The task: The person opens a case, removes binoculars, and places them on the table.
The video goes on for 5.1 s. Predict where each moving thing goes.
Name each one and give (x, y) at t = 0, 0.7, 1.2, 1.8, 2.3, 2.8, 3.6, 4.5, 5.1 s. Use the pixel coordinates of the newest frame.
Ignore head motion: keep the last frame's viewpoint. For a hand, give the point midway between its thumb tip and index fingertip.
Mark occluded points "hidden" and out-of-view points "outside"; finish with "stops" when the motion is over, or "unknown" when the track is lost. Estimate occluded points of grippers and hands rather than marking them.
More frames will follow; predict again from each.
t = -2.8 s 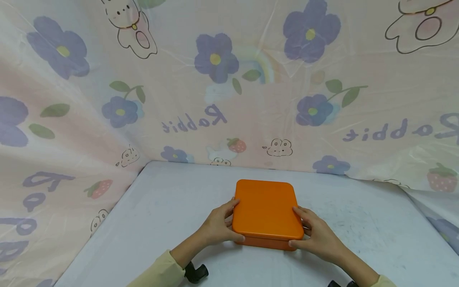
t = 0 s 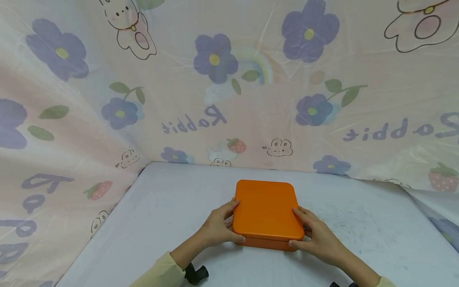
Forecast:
orange square case lid: (268, 208) (267, 207) (268, 207) (268, 205) (267, 205) (267, 203) (259, 192) (242, 184) (230, 182)
right hand: (293, 226) (293, 226) (293, 224) (292, 223) (292, 224) (291, 222) (285, 211) (270, 201) (257, 198)

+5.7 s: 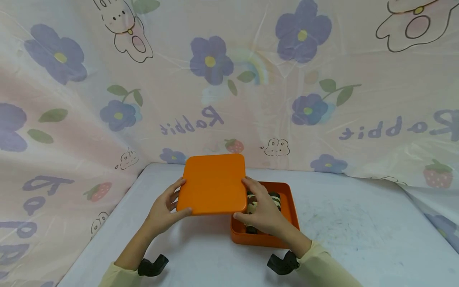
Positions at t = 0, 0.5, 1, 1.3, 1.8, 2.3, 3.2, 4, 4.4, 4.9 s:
orange square case lid: (213, 184) (198, 187) (188, 196) (187, 201) (185, 208) (185, 212) (186, 218) stops
left hand: (190, 196) (177, 198) (167, 203) (165, 208) (164, 214) (165, 218) (166, 224) stops
right hand: (239, 197) (222, 201) (211, 211) (208, 217) (205, 222) (201, 227) (201, 234) (203, 236) stops

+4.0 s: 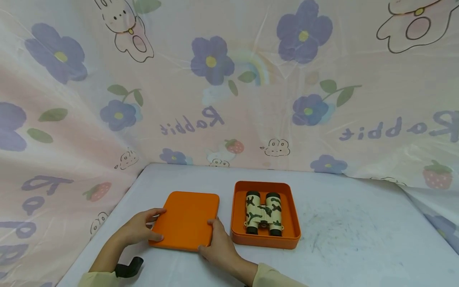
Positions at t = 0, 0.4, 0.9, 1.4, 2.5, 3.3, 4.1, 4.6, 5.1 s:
left hand: (166, 226) (166, 226) (166, 227) (167, 227) (196, 204) (223, 211) (234, 215) (237, 214) (237, 214)
right hand: (204, 237) (204, 239) (204, 239) (202, 240) (232, 238) (260, 218) stops

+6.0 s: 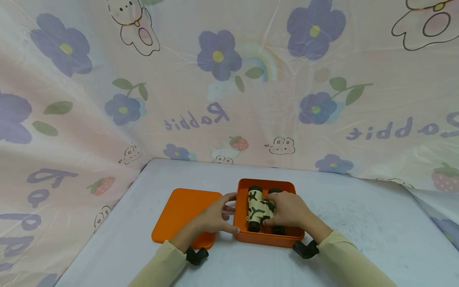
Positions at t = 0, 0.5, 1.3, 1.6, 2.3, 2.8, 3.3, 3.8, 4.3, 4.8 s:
camouflage binoculars: (266, 209) (266, 209) (266, 207) (266, 207) (270, 203) (276, 200) (284, 198) (295, 197) (306, 194) (316, 195)
right hand: (265, 213) (265, 212) (265, 210) (264, 210) (269, 206) (275, 203) (285, 201) (295, 199) (306, 197) (316, 198)

